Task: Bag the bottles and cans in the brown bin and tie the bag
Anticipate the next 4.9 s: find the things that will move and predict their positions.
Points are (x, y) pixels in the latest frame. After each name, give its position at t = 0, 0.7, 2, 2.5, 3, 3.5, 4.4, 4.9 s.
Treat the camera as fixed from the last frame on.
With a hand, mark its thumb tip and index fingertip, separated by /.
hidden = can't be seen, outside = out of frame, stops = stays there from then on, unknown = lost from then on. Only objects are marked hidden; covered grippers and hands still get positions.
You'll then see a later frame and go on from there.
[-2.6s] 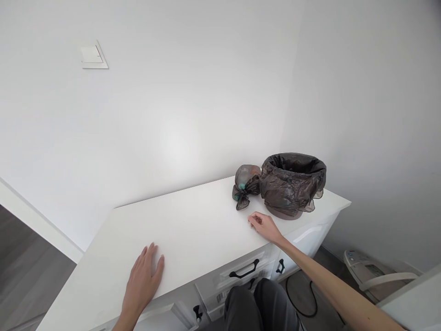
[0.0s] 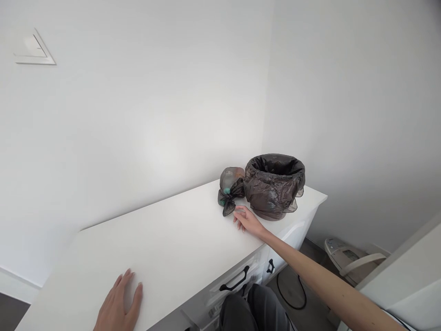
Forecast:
dark translucent trash bag: (232, 187) (232, 187) (226, 197) (217, 237) (226, 233) (225, 234) (216, 240) (220, 242)
clear plastic bottle with teal cap: hidden hidden hidden (211, 226) (222, 228) (219, 231) hidden hidden
left hand: (138, 287)/(132, 274) (139, 288)/(132, 275) (136, 293)/(133, 280) (209, 272)/(208, 261) (218, 259)/(216, 260) (208, 258)/(208, 256) (204, 270)/(208, 262) (204, 269)/(207, 257)
right hand: (234, 214)/(234, 210) (230, 197)/(233, 200) (221, 209)/(227, 210) (227, 267)/(223, 260) (226, 263)/(233, 261) (242, 266)/(241, 247) (240, 271)/(237, 269) (245, 270)/(240, 251)

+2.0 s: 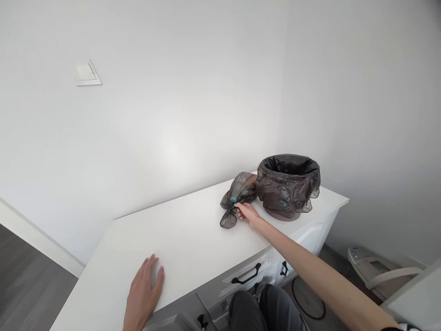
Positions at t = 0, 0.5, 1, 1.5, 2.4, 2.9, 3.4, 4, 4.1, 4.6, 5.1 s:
dark translucent trash bag: (239, 194) (230, 229) (239, 226) (238, 227) (229, 232) (232, 234) (230, 241) (232, 247) (231, 247) (230, 250) (225, 244)
clear plastic bottle with teal cap: hidden (224, 218) (234, 221) (231, 223) hidden hidden hidden hidden hidden (223, 254) (223, 254)
left hand: (161, 269)/(158, 260) (222, 257)/(222, 248) (230, 247)/(229, 248) (222, 244)/(221, 243) (218, 256)/(222, 250) (218, 255)/(221, 244) (183, 238)/(189, 240) (219, 284)/(227, 271) (216, 284)/(222, 283) (228, 309)/(236, 294) (226, 276)/(215, 252)
right hand: (234, 204)/(240, 206) (239, 255)/(235, 249) (238, 252)/(245, 251) (252, 255)/(252, 238) (250, 261)/(248, 258) (255, 260)/(251, 242) (273, 276)/(266, 278) (240, 309)/(221, 304) (243, 299)/(224, 296) (252, 279)/(229, 261) (247, 268)/(226, 243)

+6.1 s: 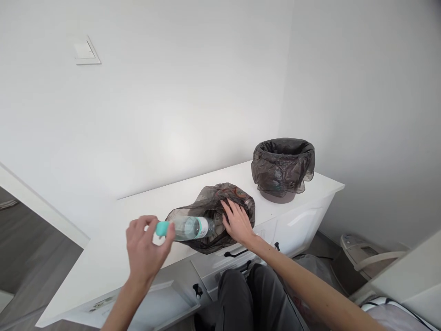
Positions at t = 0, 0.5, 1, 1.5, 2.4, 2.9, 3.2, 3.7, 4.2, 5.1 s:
clear plastic bottle with teal cap: (186, 228) (125, 193) (121, 205) (117, 209) stops
clear plastic bottle with teal cap: hidden (196, 221) (196, 221) (196, 221) (196, 221) (196, 221) (196, 221) (196, 221) (198, 216) (191, 209)
left hand: (171, 227)/(164, 226) (117, 181)/(102, 194) (119, 191)/(103, 202) (183, 223)/(184, 223) (187, 237)/(185, 225) (188, 238)/(184, 228) (186, 238)/(183, 228) (187, 240)/(185, 233) (192, 224)/(189, 218) (181, 207)/(175, 198)
right hand: (226, 215)/(221, 201) (225, 217)/(219, 202) (224, 217)/(217, 202) (225, 219)/(218, 203) (229, 221)/(222, 207) (236, 228)/(226, 216) (238, 230)/(228, 218) (241, 229)/(231, 219) (232, 228)/(223, 221) (222, 225)/(213, 216)

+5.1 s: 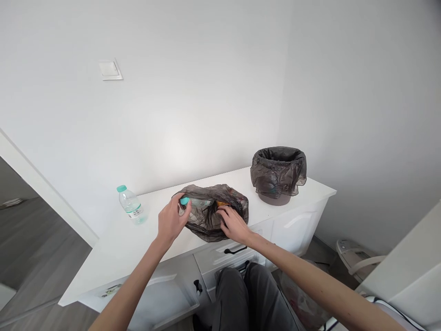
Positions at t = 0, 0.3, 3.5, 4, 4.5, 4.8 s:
dark translucent trash bag: (212, 211) (212, 211) (206, 221) (212, 214) (213, 218) (204, 224)
clear plastic bottle with teal cap: (198, 205) (193, 212) (125, 212) stops
orange soda can with open top: (222, 206) (222, 206) (116, 240) (118, 239) stops
orange soda can: hidden hidden hidden hidden (232, 199) (221, 211)
left hand: (189, 203)/(184, 195) (184, 201)/(182, 193) (137, 242)/(116, 242) unknown
right hand: (223, 222)/(216, 214) (223, 217)/(217, 204) (234, 216)/(225, 206) (228, 194)/(231, 194) (233, 206)/(235, 196) (226, 221)/(222, 201)

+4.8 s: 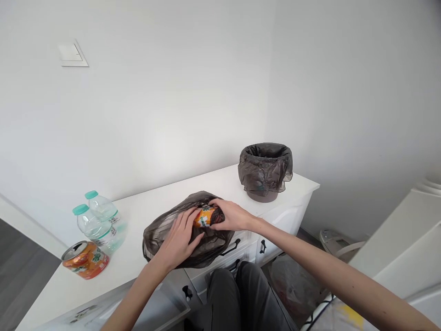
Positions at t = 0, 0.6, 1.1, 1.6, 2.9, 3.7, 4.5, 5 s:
dark translucent trash bag: (189, 232) (203, 233) (201, 235) (202, 236) (202, 221) (209, 213) (204, 213) (206, 222)
orange soda can: (205, 217) (131, 219) (132, 222) stops
left hand: (203, 235)/(205, 214) (150, 224)/(130, 220) unknown
right hand: (212, 226)/(209, 204) (218, 229)/(218, 204) (224, 229)/(215, 216) (217, 223)/(205, 208) (235, 219)/(225, 208) (240, 218)/(225, 215) (204, 211)/(200, 202) (200, 266)/(194, 226)

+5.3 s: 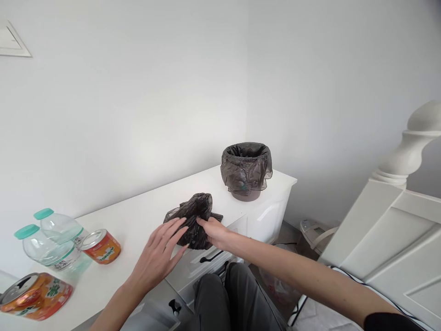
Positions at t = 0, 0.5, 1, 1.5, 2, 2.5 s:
dark translucent trash bag: (192, 221) (192, 226) (192, 225) (190, 228) (196, 206) (209, 185)
left hand: (183, 242)/(188, 227) (190, 255)/(194, 232) (183, 225)/(176, 213) (167, 232)/(166, 223) (160, 227)/(160, 225) (162, 228)/(163, 228)
right hand: (192, 218)/(190, 223) (203, 250)/(194, 232) (195, 233)/(187, 220) (191, 238)/(188, 226) (188, 224)/(188, 215) (210, 192)/(209, 190)

